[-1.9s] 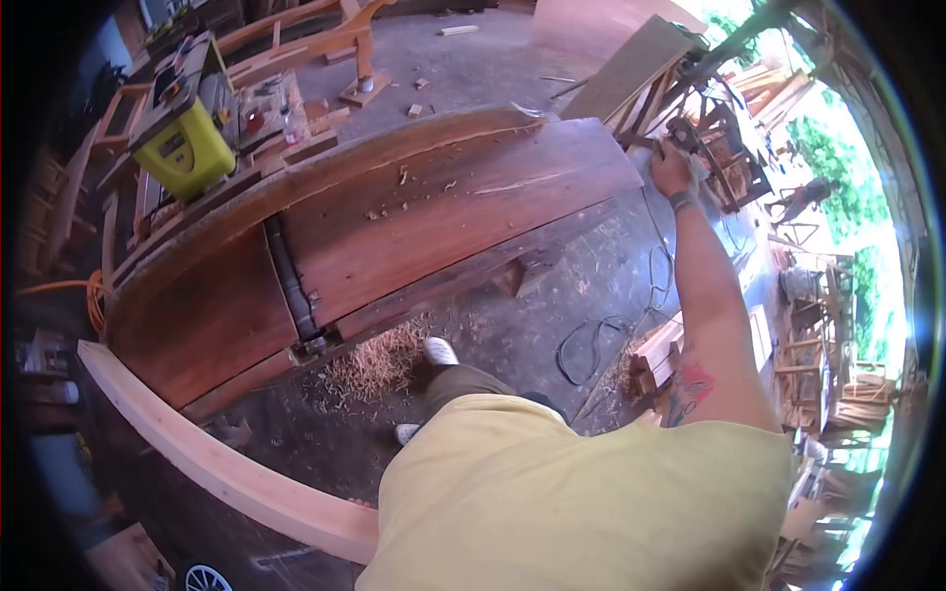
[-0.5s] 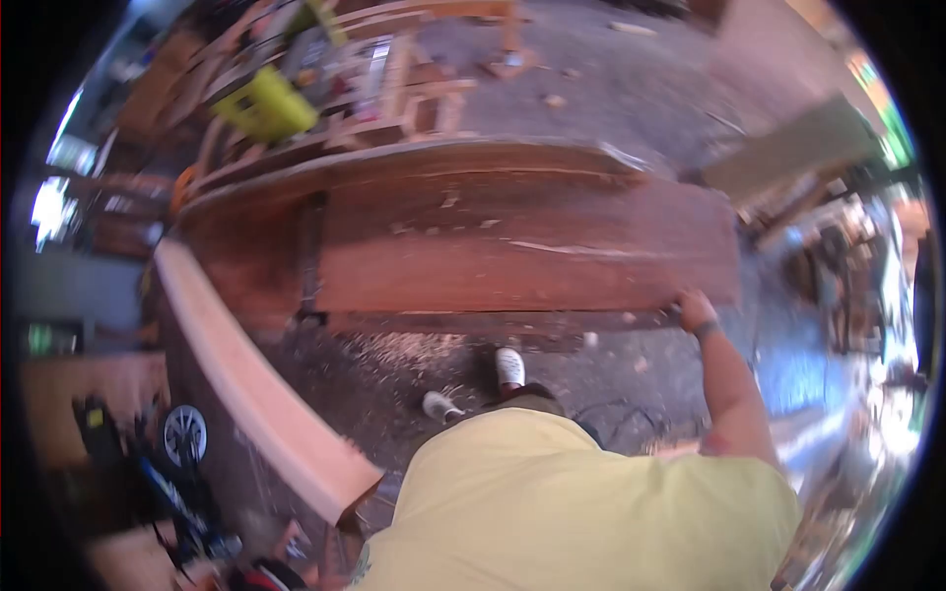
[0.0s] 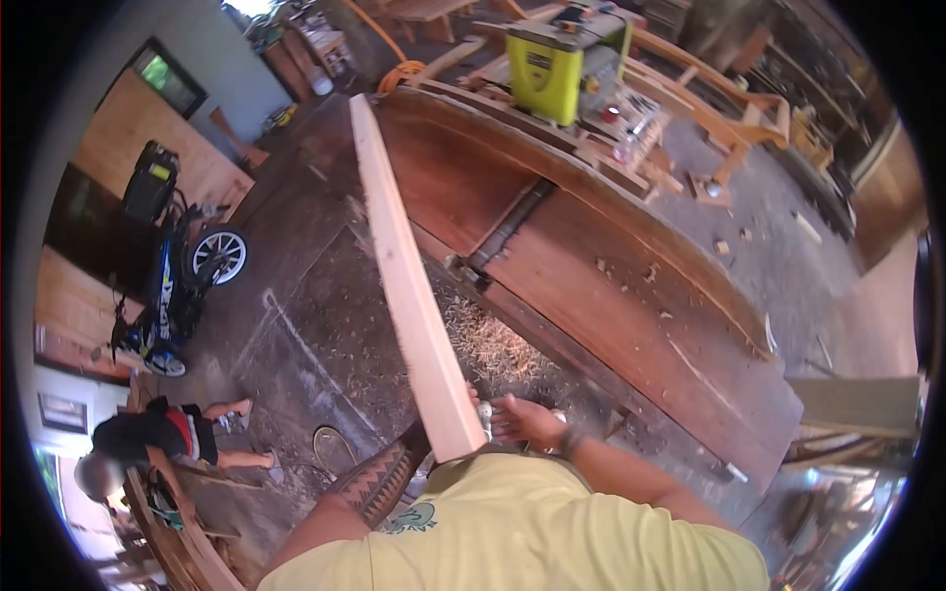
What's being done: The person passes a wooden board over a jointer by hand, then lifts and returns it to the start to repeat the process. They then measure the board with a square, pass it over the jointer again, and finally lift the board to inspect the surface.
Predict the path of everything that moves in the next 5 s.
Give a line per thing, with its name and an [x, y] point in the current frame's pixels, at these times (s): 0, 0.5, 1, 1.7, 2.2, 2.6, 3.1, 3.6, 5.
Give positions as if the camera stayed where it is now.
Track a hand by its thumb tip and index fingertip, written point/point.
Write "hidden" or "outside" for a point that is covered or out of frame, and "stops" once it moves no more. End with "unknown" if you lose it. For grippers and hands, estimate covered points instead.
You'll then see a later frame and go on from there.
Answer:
long pale wooden board: [411, 295] [427, 267] [469, 327] [620, 465] [715, 455] [723, 403] [750, 419] [762, 428] [756, 417]
left hand: [443, 385]/[466, 383] [414, 316]/[442, 330] [429, 322]/[473, 329] [536, 382]/[573, 376] [657, 406]/[684, 403] [700, 381]/[701, 392] [751, 400]/[713, 412] [764, 410]/[728, 421] [772, 390]/[749, 386]
right hand: [508, 394]/[489, 405] [510, 372]/[493, 391] [578, 493]/[607, 455] outside/[742, 575] [775, 583]/[809, 554] [793, 499]/[815, 469] [791, 488]/[805, 462] [803, 496]/[810, 468] [797, 475]/[804, 443]

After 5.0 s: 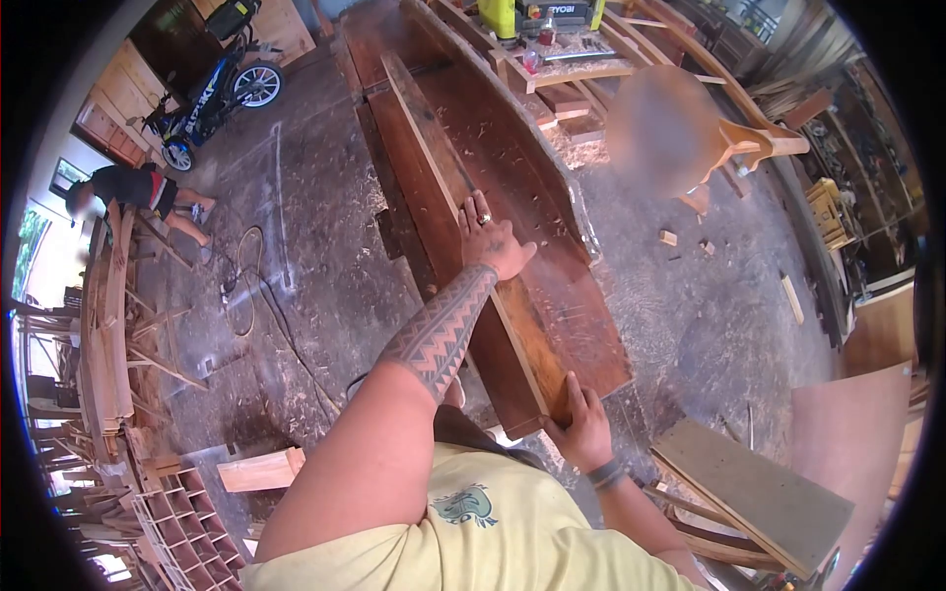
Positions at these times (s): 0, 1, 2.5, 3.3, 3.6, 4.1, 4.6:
long pale wooden board: [470, 236] [467, 217] [445, 182] [434, 166] [433, 162] [429, 147] [421, 134]
right hand: [547, 422]/[574, 373] [541, 397]/[566, 347] [518, 348]/[544, 302] [504, 315]/[532, 274] [499, 302]/[526, 262] [490, 280]/[518, 242] [482, 256]/[508, 220]

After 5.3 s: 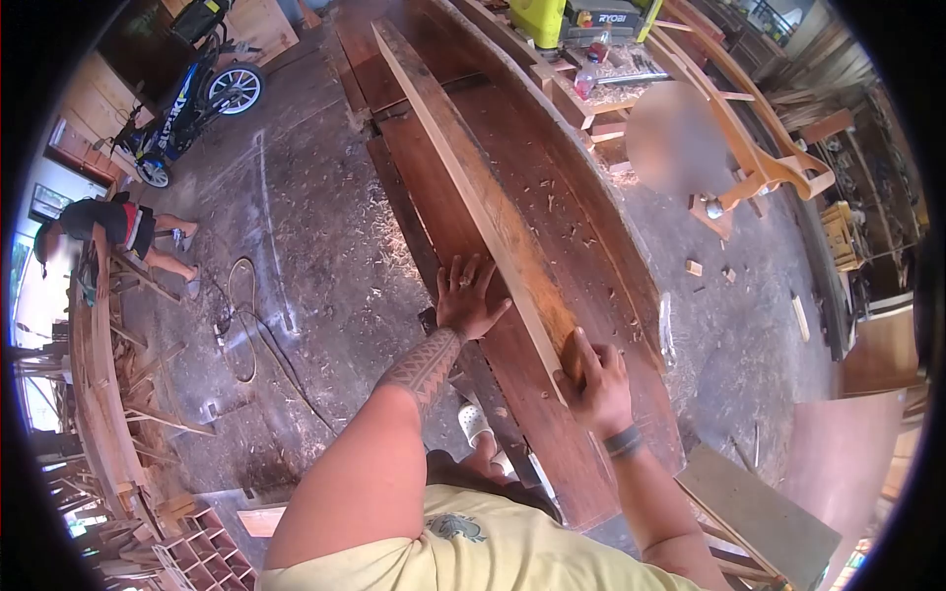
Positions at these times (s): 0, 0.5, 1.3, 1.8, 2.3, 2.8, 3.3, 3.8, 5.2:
long pale wooden board: [476, 195] [473, 182] [454, 152] [444, 138] [432, 123] [422, 105] [415, 99] [408, 92] [390, 52]
left hand: [504, 302]/[490, 261] [506, 302]/[489, 260] [507, 302]/[485, 256] [506, 303]/[483, 258] [505, 303]/[484, 257] [506, 303]/[485, 257] [505, 303]/[484, 257] [505, 303]/[485, 258] [412, 167]/[394, 191]
right hand: [562, 378]/[581, 330] [551, 354]/[571, 307] [528, 308]/[548, 262] [514, 279]/[533, 235] [498, 247]/[516, 204] [481, 218]/[498, 177] [468, 192]/[485, 156] [454, 171]/[472, 137] [423, 116]/[442, 88]

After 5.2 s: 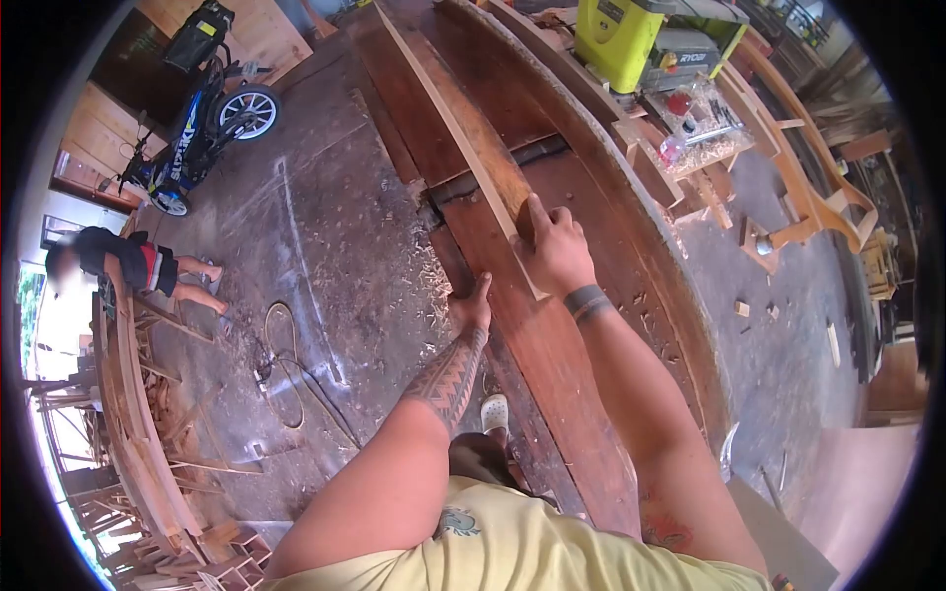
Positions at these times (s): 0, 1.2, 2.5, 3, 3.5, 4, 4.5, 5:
long pale wooden board: [461, 133] [440, 102] hidden [425, 77] [421, 75] [415, 71] [413, 74] [401, 67]
right hand: [518, 239]/[537, 195] [487, 188]/[506, 147] unknown

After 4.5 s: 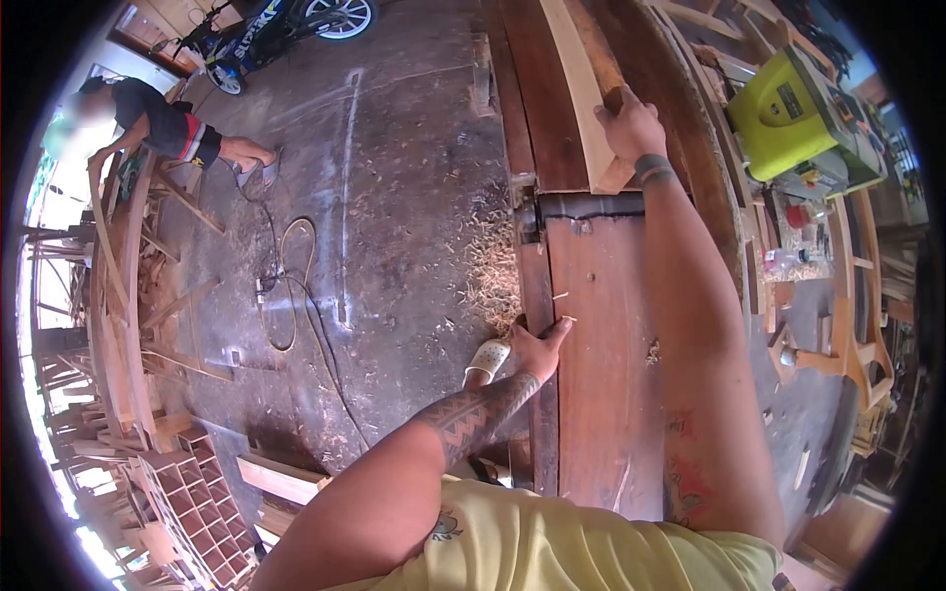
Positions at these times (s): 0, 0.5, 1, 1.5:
long pale wooden board: [579, 56] [565, 40] [526, 35] [534, 186]
left hand: [570, 320]/[532, 314] [570, 324]/[531, 316] [574, 339]/[523, 311] [445, 383]/[505, 399]
right hand: [598, 109]/[627, 86] [588, 112]/[626, 99] [572, 150]/[592, 152] [650, 454]/[627, 387]

